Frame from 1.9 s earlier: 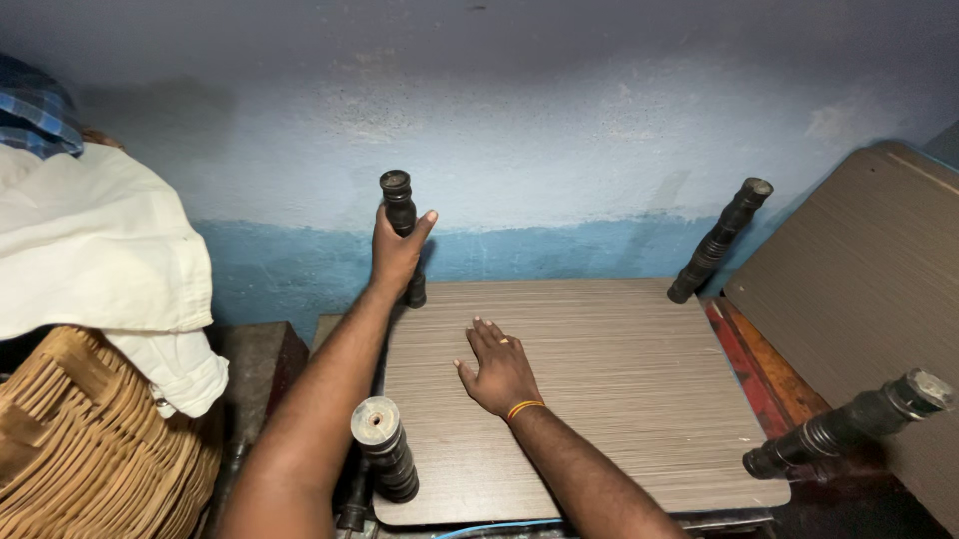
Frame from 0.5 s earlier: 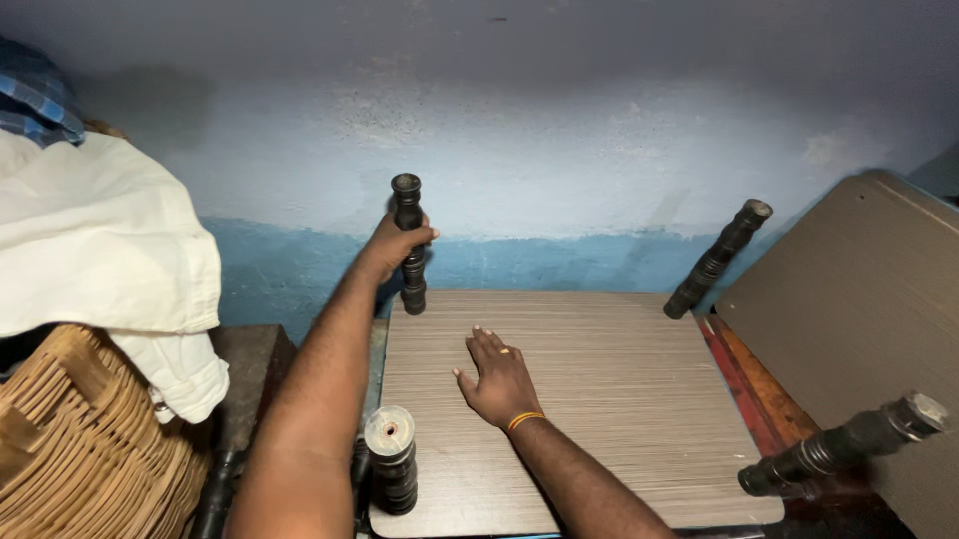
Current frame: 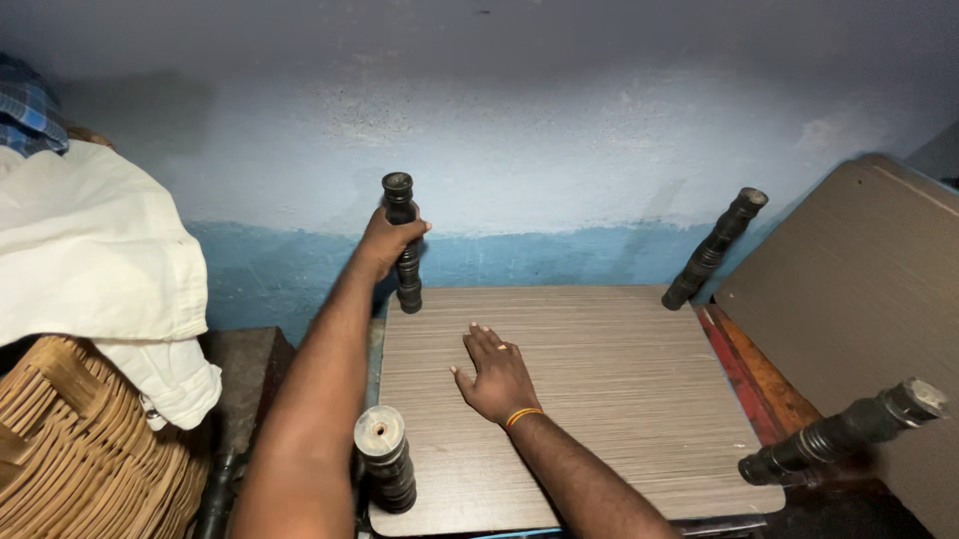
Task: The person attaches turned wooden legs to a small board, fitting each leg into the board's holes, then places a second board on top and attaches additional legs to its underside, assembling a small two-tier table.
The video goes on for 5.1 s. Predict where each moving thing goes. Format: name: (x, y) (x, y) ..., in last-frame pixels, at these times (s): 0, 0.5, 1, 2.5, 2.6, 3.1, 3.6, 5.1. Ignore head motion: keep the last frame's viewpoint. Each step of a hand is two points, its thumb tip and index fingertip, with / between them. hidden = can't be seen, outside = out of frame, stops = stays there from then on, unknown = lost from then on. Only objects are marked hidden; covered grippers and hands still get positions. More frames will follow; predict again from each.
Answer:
short dark turned leg segment: (384, 445) (384, 445) (384, 445) (384, 445) (384, 445) (384, 445) (512, 296) (534, 343)
left hand: (429, 221)/(413, 211) (428, 229)/(416, 223) (426, 228)/(410, 219) (427, 230)/(419, 235) (429, 237)/(420, 238) (429, 223)/(422, 229) (432, 235)/(423, 239) (424, 229)/(416, 233)
right hand: (456, 370)/(468, 336) (456, 370)/(469, 334) (454, 372)/(468, 338) (460, 375)/(482, 325) (451, 375)/(480, 327) (466, 344)/(493, 303) (507, 312)/(515, 289) (523, 362)/(535, 343)

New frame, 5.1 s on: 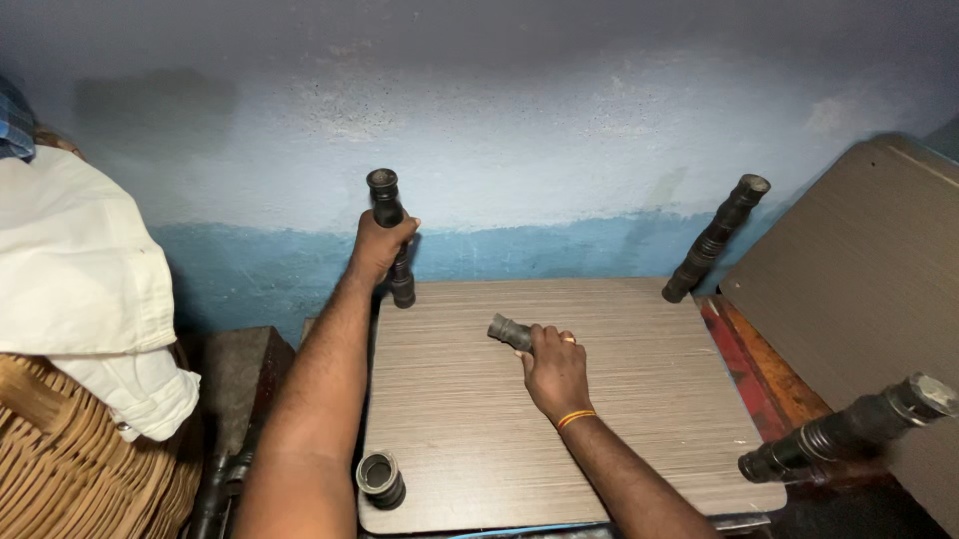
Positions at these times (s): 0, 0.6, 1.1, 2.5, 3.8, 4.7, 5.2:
short dark turned leg segment: (526, 338) (528, 341) (523, 336) (539, 517) (448, 434) (369, 475) (371, 468)
left hand: (417, 223)/(409, 227) (418, 225)/(410, 233) (382, 356)/(377, 342) outside (385, 504)/(358, 454) (394, 495)/(374, 453) (399, 500)/(374, 455)
right hand: (521, 355)/(533, 335) (521, 355)/(534, 334) (516, 349)/(529, 331) (556, 494)/(512, 491) (436, 431)/(434, 417) (368, 500)/(372, 421) (386, 502)/(388, 416)

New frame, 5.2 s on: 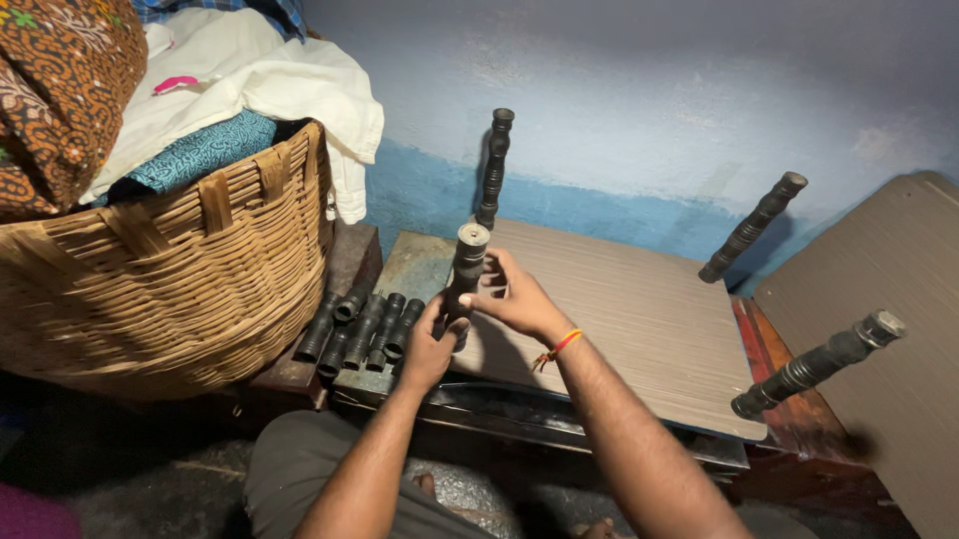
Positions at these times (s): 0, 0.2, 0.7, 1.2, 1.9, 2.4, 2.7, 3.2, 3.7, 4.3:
wood-grain board with partial blue trim: (892, 317) (892, 317) (892, 317) (892, 317) (892, 317) outside outside outside (950, 378) outside
left hand: (467, 321)/(456, 291) (471, 330)/(455, 292) (399, 319)/(398, 306) (359, 341)/(354, 327) (453, 367)/(457, 358) (514, 399)/(517, 391) (511, 414)/(515, 407) (514, 430)/(519, 418) (523, 440)/(533, 423) (600, 467)/(607, 455)
right hand: (466, 302)/(479, 253) (467, 313)/(471, 274) (517, 348)/(517, 340) (556, 369)/(551, 372) outside outside outside outside outside outside

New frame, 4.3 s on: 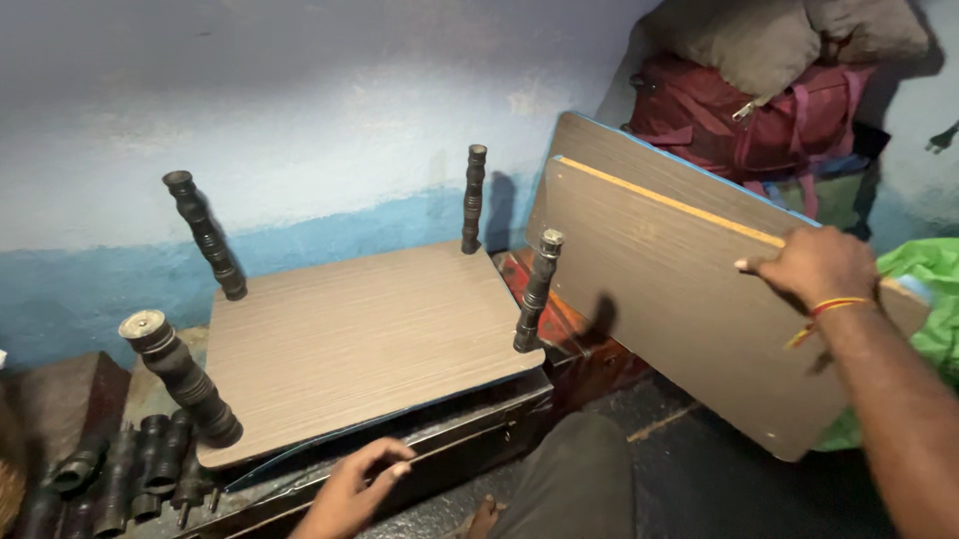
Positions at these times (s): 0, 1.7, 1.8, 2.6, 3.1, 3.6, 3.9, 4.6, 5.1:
wood-grain board with partial blue trim: (698, 292) (757, 414) (750, 413) (368, 220) (307, 201) (324, 216) (331, 222) (371, 217) (384, 220)
left hand: (405, 473)/(411, 458) (473, 380)/(536, 359) (446, 380)/(514, 356) (77, 212)/(94, 210) (11, 188)/(80, 182) (69, 200)/(111, 210) (93, 202)/(123, 216) (138, 220)/(167, 228) (146, 222)/(175, 228)

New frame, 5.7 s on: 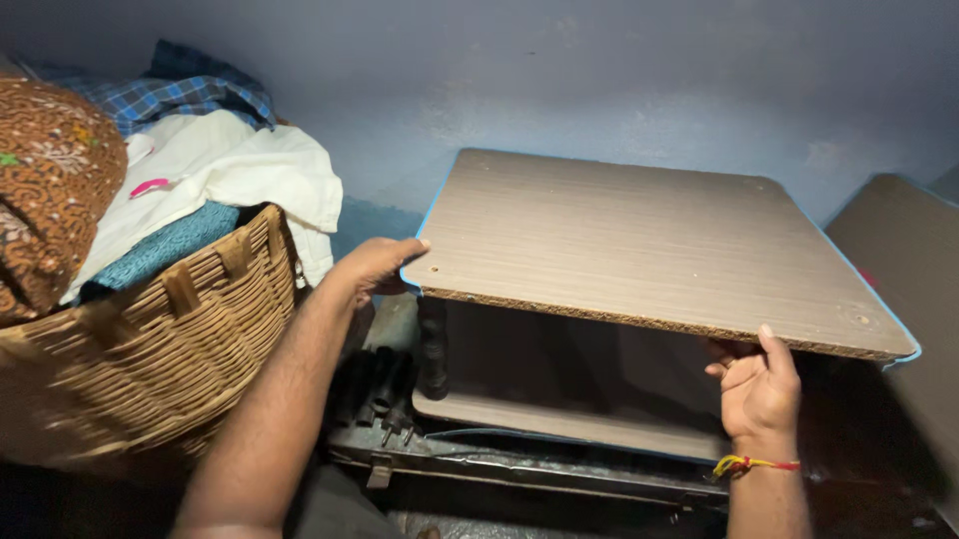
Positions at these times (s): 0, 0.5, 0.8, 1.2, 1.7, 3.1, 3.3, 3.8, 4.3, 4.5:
black turned table leg: (782, 419) (782, 419) (782, 419) (782, 419) hidden (819, 405) (832, 407) (819, 400) (806, 398) (799, 392)
left hand: (421, 244)/(423, 262) (422, 254)/(425, 269) (420, 256)/(426, 269) (418, 256)/(431, 271) (416, 256)/(431, 267) (576, 316)/(612, 283) (576, 307)/(605, 279) (566, 305)/(594, 277) (575, 309)/(602, 283) (577, 309)/(602, 287)
right hand: (772, 327)/(749, 310) (768, 344)/(748, 322) (496, 484)/(513, 424) (524, 429)/(546, 376) (774, 325)/(763, 328) (820, 348)/(858, 339) (837, 354)/(851, 341) (835, 359)/(845, 340) (828, 357)/(838, 346) (831, 369)/(833, 359)

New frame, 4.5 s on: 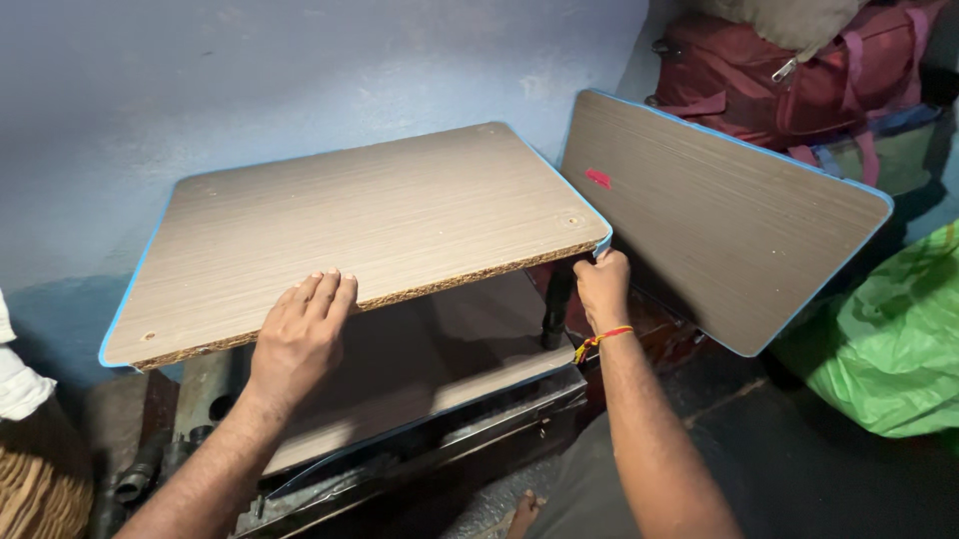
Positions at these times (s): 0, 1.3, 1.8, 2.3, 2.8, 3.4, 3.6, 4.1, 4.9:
short dark turned leg segment: hidden hidden hidden hidden (362, 459) (338, 387) (339, 379) (344, 384) (326, 390)
left hand: (333, 307)/(346, 276) outside (413, 483)/(400, 484) (429, 499)/(409, 504) (335, 503)/(339, 508) (307, 466)/(298, 452) (273, 469)/(277, 465) (220, 500)/(234, 491) (131, 507)/(137, 513)
right hand: (577, 263)/(575, 255) (441, 430)/(444, 390) (455, 430)/(457, 402) (451, 428)/(451, 400) (422, 431)/(421, 392) (339, 410)/(341, 378) (337, 403)/(344, 371) (336, 411)/(360, 397) (402, 428)/(407, 402)

